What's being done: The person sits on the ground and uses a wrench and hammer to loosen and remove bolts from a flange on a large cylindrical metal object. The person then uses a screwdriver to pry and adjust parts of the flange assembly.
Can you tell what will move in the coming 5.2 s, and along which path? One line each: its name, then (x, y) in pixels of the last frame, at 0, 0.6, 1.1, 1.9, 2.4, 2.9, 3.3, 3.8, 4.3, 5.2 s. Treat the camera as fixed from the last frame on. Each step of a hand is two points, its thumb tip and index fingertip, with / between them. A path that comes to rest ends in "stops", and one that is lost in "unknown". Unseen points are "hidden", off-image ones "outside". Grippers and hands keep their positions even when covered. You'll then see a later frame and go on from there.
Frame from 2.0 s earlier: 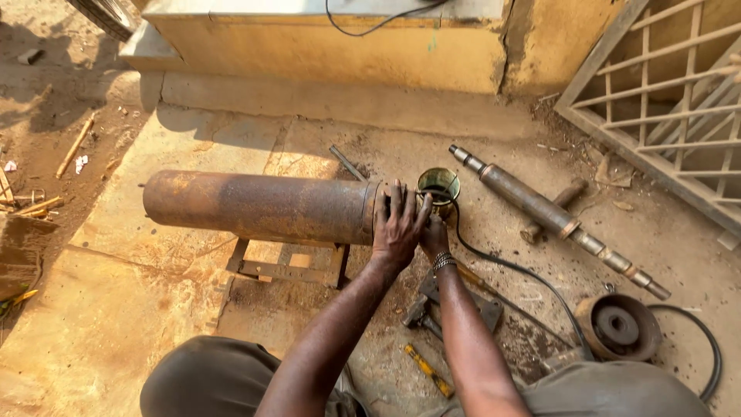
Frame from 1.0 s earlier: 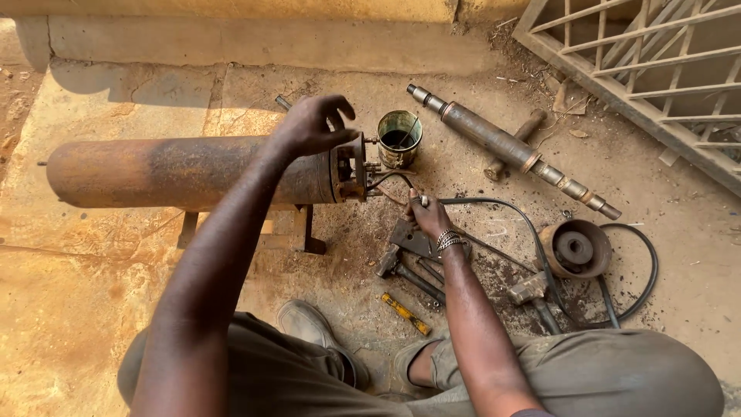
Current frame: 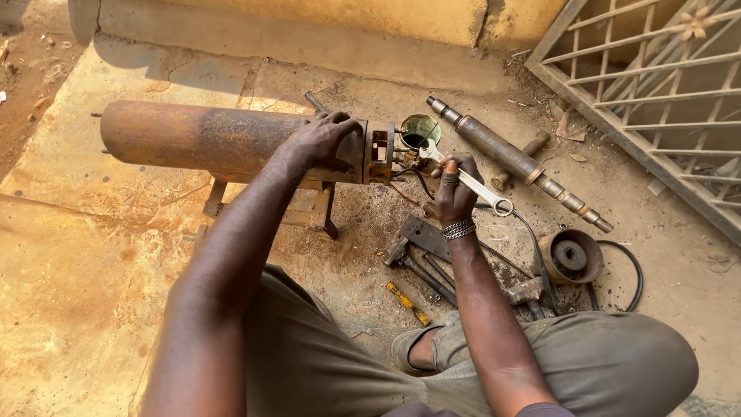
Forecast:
silver combination wrench: (467, 178) (419, 111) (420, 181) (405, 194) (398, 185) (420, 111) (417, 148) (399, 187) (401, 189) (388, 190)
left hand: (349, 170)/(360, 127) (364, 196)/(392, 123) (386, 158)/(384, 124) (383, 181)/(409, 127) (386, 203)/(390, 122) (386, 202)/(386, 130) (382, 200)/(393, 130) (380, 196)/(400, 142) (383, 199)/(403, 148) (376, 201)/(394, 131)
right hand: (451, 158)/(442, 160) (396, 126)/(401, 136) (414, 181)/(420, 197) (398, 196)/(402, 193) (412, 198)/(405, 192) (427, 52)/(418, 79) (439, 130)/(422, 143) (405, 211)/(405, 212) (411, 211)/(412, 210) (395, 230)/(400, 219)

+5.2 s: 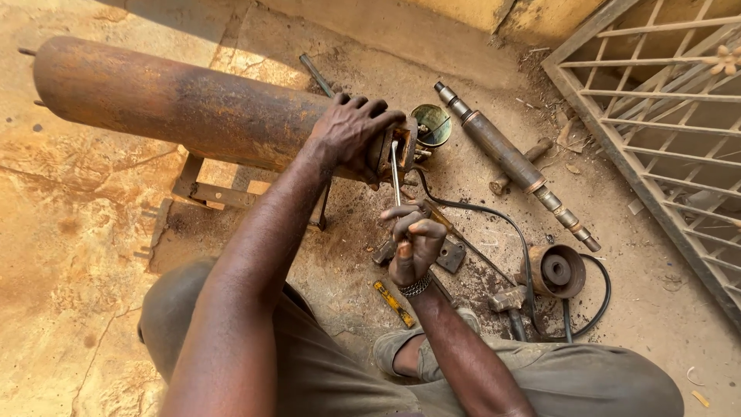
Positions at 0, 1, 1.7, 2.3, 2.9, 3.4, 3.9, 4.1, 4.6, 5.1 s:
silver combination wrench: (397, 192) (430, 100) (411, 194) (419, 185) (431, 116) (437, 121) (407, 197) (416, 188) (431, 98) (418, 182)
right hand: (401, 239)/(406, 226) (421, 75)/(423, 92) (400, 189)/(402, 192) (406, 175)/(401, 178) (456, 36)/(438, 48) (444, 78)/(434, 101) (402, 214)/(402, 211) (417, 193)/(412, 192) (440, 40)/(422, 68) (440, 180)/(425, 177)

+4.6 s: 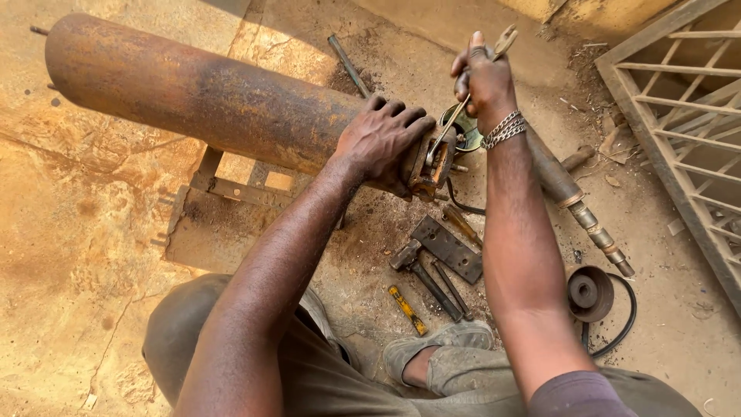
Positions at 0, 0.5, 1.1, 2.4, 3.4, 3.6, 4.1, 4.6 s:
rusty metal cylinder with flange: (243, 110) (243, 105) (238, 105) (244, 107) (248, 107) (248, 109) (240, 108) (258, 102)
silver combination wrench: (469, 97) (448, 195) (478, 108) (480, 157) (426, 162) (421, 164) (416, 182) hidden
left hand: (408, 206)/(431, 122) (406, 202)/(430, 117) (405, 199)/(429, 115) (386, 195)/(418, 104) (397, 180)/(427, 130) (403, 189)/(434, 143) (408, 161)/(432, 125) (416, 136)/(434, 103)
right hand: (487, 33)/(463, 64) (473, 197)/(456, 188) (502, 52)/(479, 81) (512, 121)/(483, 130) (418, 150)/(425, 139) (412, 154)/(410, 148) (404, 188)/(405, 177) (418, 158)/(411, 175)

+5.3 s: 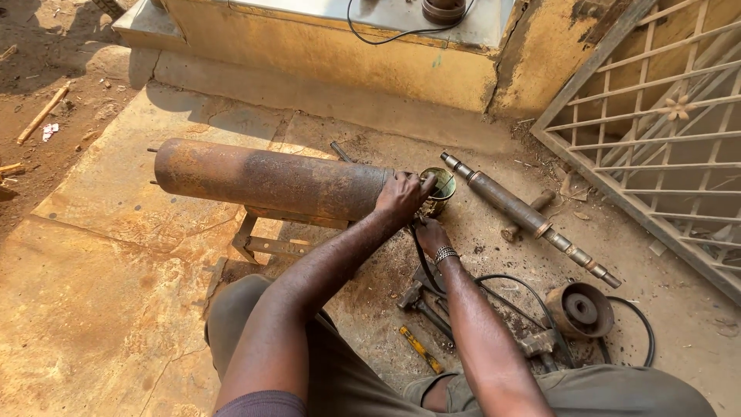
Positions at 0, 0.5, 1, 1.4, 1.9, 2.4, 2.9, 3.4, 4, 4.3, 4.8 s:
rusty metal cylinder with flange: (287, 184) (287, 184) (295, 184) (278, 185) stops
silver combination wrench: hidden hidden hidden (482, 225) (421, 243) (436, 185) (448, 175) (422, 250) (436, 162) (437, 190) (424, 251)
left hand: (414, 195)/(430, 168) (425, 190)/(441, 160) (426, 190)/(428, 166) (417, 188)/(424, 179) (402, 234)/(414, 184) (399, 241)/(415, 180) (397, 235)/(410, 183) (400, 237)/(413, 181) (400, 232)/(411, 181) (393, 228)/(417, 177) (399, 236)/(415, 178)
right hand: (414, 215)/(409, 225) (413, 215)/(407, 226) (420, 216)/(419, 228) (490, 212)/(477, 217) (423, 252)/(421, 241) (434, 180)/(430, 182) (447, 167)/(444, 174) (418, 258)/(418, 252) (437, 155)/(437, 165) (437, 184)/(438, 183) (415, 255)/(421, 252)

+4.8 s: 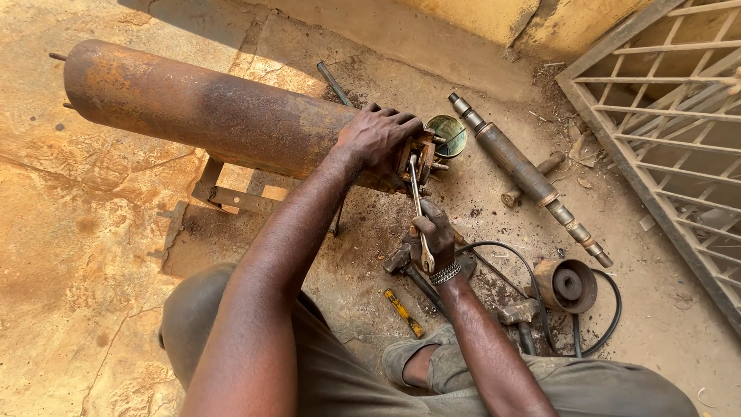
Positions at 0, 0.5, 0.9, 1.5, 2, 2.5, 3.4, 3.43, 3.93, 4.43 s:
silver combination wrench: (419, 212) (448, 105) (439, 202) (450, 157) (442, 194) (412, 204) (444, 115) (443, 115) (449, 135) (414, 199)
left hand: (392, 191)/(418, 124) (391, 191)/(411, 131) (391, 192)/(411, 130) (398, 191)/(417, 127) (394, 186)/(411, 127) (388, 201)/(417, 122) (386, 210)/(398, 126) (386, 209)/(397, 124) (387, 207)/(397, 121) (385, 204)/(397, 117)
right hand: (408, 216)/(416, 213) (452, 83)/(455, 101) (436, 200)/(434, 197) (440, 152)/(437, 153) (438, 185)/(434, 185) (408, 205)/(410, 199) (465, 54)/(454, 66) (467, 57)/(455, 70) (482, 86)/(468, 98) (421, 232)/(415, 232)

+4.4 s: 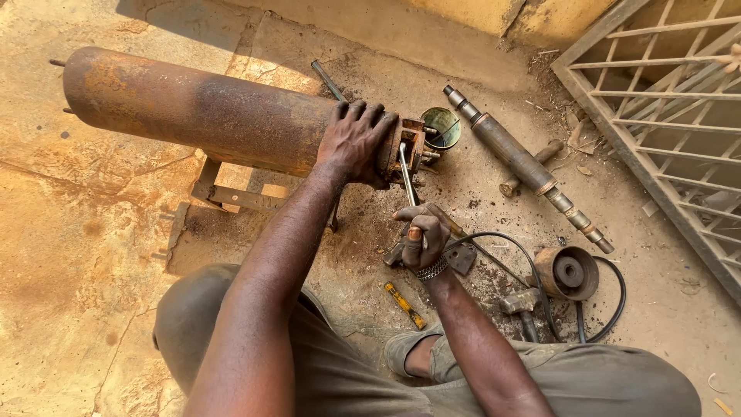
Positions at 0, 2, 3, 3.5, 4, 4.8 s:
silver combination wrench: (410, 191) hidden hidden (534, 198) (420, 192) (441, 135)
left hand: (382, 198)/(391, 111) (397, 204)/(394, 116) (404, 114)/(399, 103) (444, 203)/(464, 169) (385, 160)/(381, 112) (379, 190)/(394, 117)

